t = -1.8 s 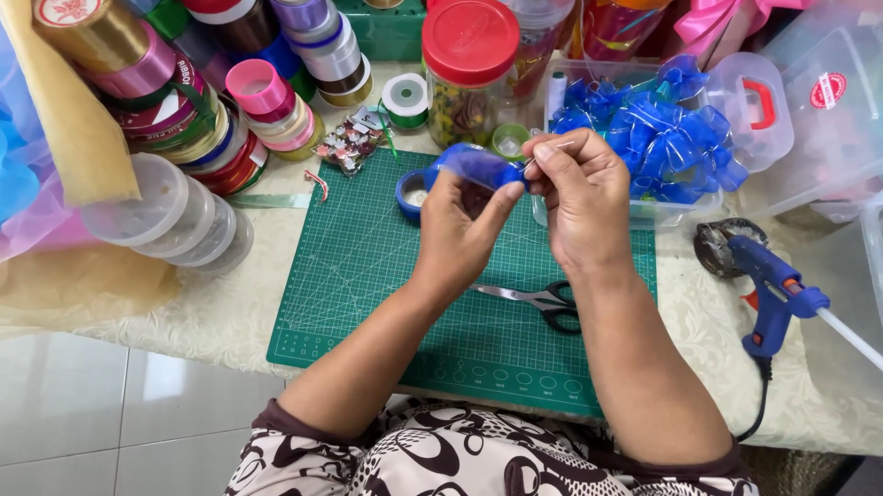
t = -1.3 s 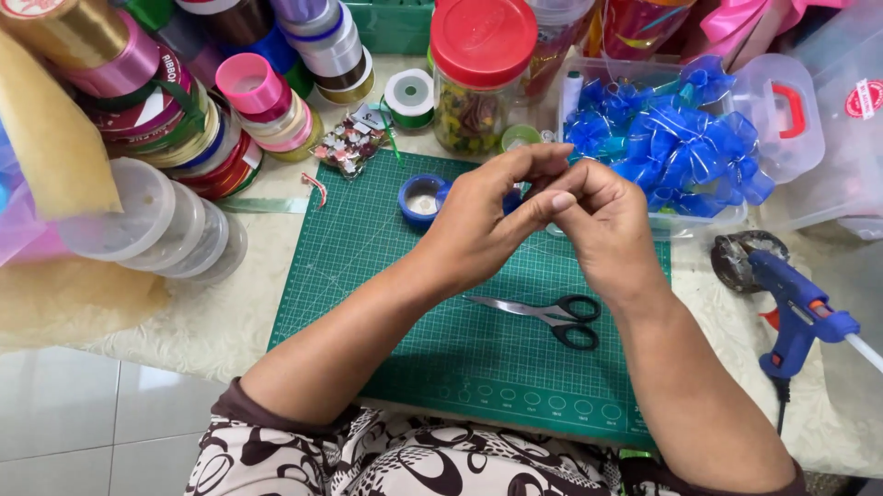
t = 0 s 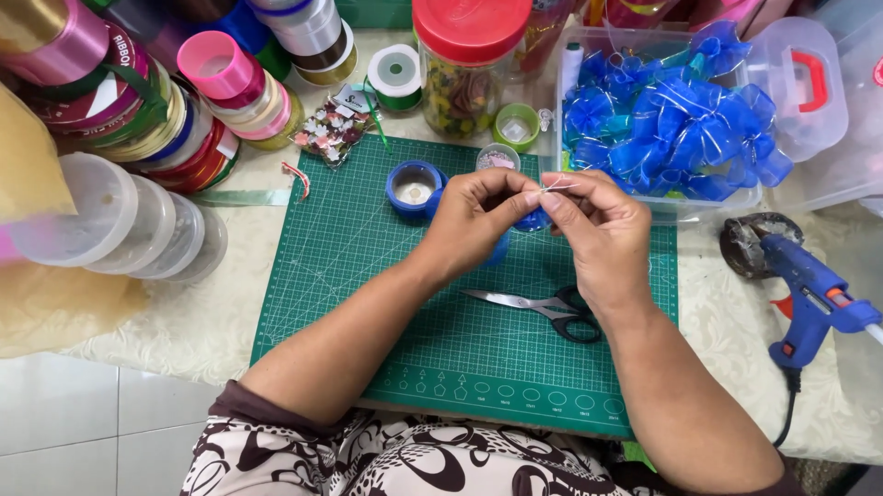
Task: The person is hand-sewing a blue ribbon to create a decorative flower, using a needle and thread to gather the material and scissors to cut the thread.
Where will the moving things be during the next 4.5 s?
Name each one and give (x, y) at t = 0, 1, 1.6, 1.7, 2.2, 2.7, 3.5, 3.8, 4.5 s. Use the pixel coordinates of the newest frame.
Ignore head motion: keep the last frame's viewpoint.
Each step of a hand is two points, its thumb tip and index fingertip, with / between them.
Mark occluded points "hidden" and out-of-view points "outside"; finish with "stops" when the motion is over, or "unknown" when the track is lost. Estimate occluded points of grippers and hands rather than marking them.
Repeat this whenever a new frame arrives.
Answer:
sewing needle with thread: (557, 187) (553, 189) (542, 202) (539, 197) (544, 188) (551, 187) (548, 187) stops
left hand: (545, 192)/(547, 194) (536, 176)/(539, 183) (525, 177)/(528, 190) (533, 182)/(533, 193) (538, 185)/(541, 186) (541, 188)/(545, 189) (534, 178)/(538, 181) (539, 185)/(540, 186) (538, 188)/(540, 191)
right hand: (543, 192)/(548, 181) (563, 184)/(562, 190) (553, 189)/(554, 192) (548, 191)/(549, 193) (549, 188)/(549, 192) (558, 185)/(565, 179) (552, 189)/(557, 171) stops

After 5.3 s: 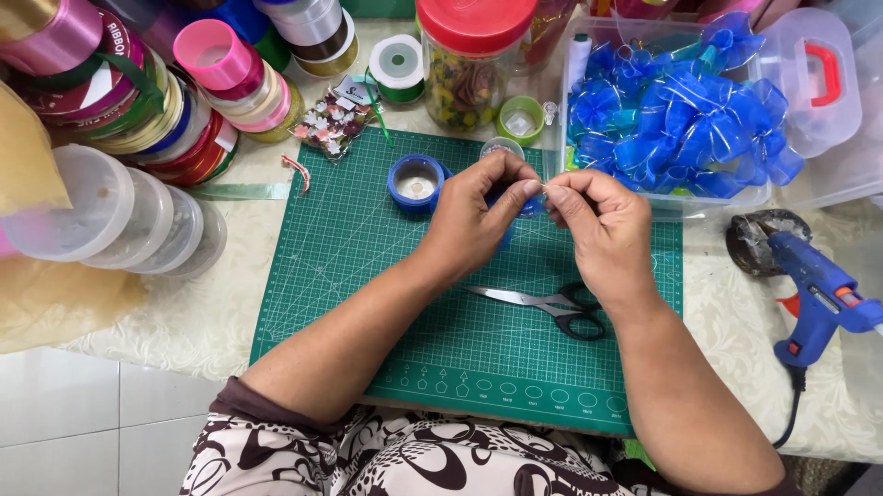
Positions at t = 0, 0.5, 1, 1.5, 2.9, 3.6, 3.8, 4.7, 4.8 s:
gathered sheer blue ribbon: (530, 207) (511, 201) (517, 203) (523, 204) (532, 205) (534, 180) (533, 191) (540, 204) (540, 203)
left hand: (536, 178)/(539, 180) (542, 188)/(543, 186) (538, 192)/(545, 199) (510, 163)/(522, 174) (530, 188)/(513, 183) (524, 197)/(516, 189) (525, 195)/(513, 185) (527, 194)/(531, 189) (530, 193)/(532, 188)

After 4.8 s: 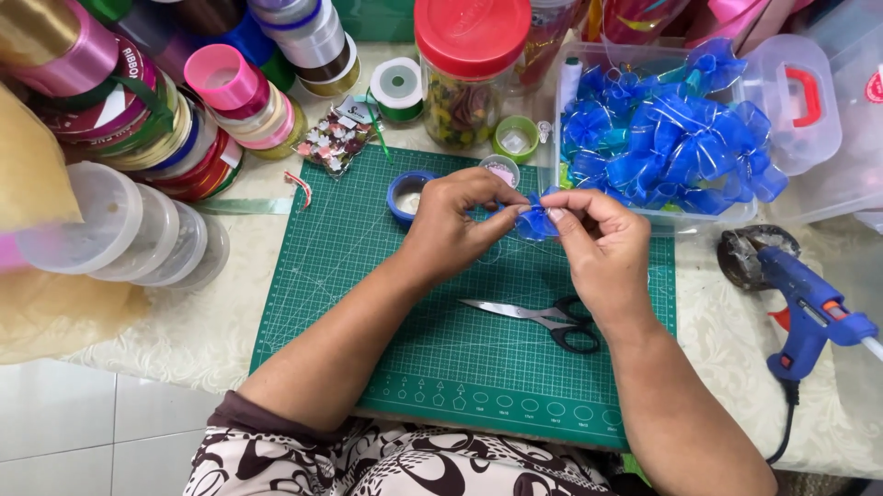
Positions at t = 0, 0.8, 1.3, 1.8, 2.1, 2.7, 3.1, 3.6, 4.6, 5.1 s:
gathered sheer blue ribbon: (535, 218) (510, 217) (527, 232) (526, 248) (514, 255) (503, 223) (504, 225) (512, 245) (514, 257) (511, 245)
left hand: (526, 208)/(528, 203) (509, 179)/(513, 188) (529, 204)/(533, 194) (530, 214)/(531, 194) (532, 215)/(530, 200) (510, 179)/(503, 172) (512, 178)/(505, 171) (529, 208)/(527, 190) (536, 224)/(540, 219) (531, 206)/(534, 199)
right hand: (553, 209)/(541, 200) (542, 209)/(530, 211) (563, 199)/(558, 184) (562, 204)/(563, 191) (573, 197)/(569, 191) (551, 216)/(551, 199) (530, 224)/(537, 202) (552, 213)/(548, 221) (554, 204)/(546, 212) (539, 218)/(534, 212)

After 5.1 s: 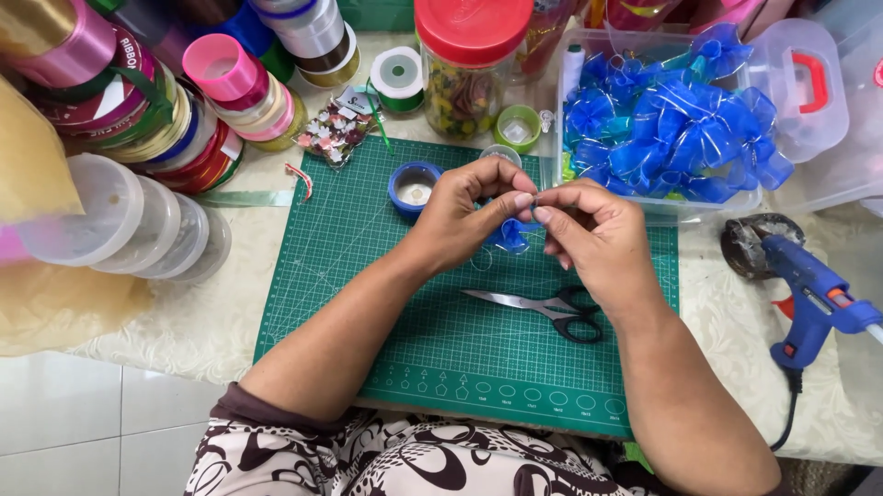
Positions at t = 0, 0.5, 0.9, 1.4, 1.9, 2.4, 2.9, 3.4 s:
left hand: (532, 194)/(536, 187) (535, 195)/(538, 182) (537, 198)/(540, 188) (541, 203)/(545, 189) (543, 210)/(547, 202) (538, 206)/(540, 202) (538, 199)/(539, 197) (523, 187)/(524, 185)
right hand: (540, 207)/(536, 201) (553, 191)/(545, 204) (549, 193)/(544, 202) (547, 193)/(541, 202) (544, 201)/(541, 208) (558, 198)/(546, 188) (543, 199)/(541, 200) (551, 198)/(529, 198)

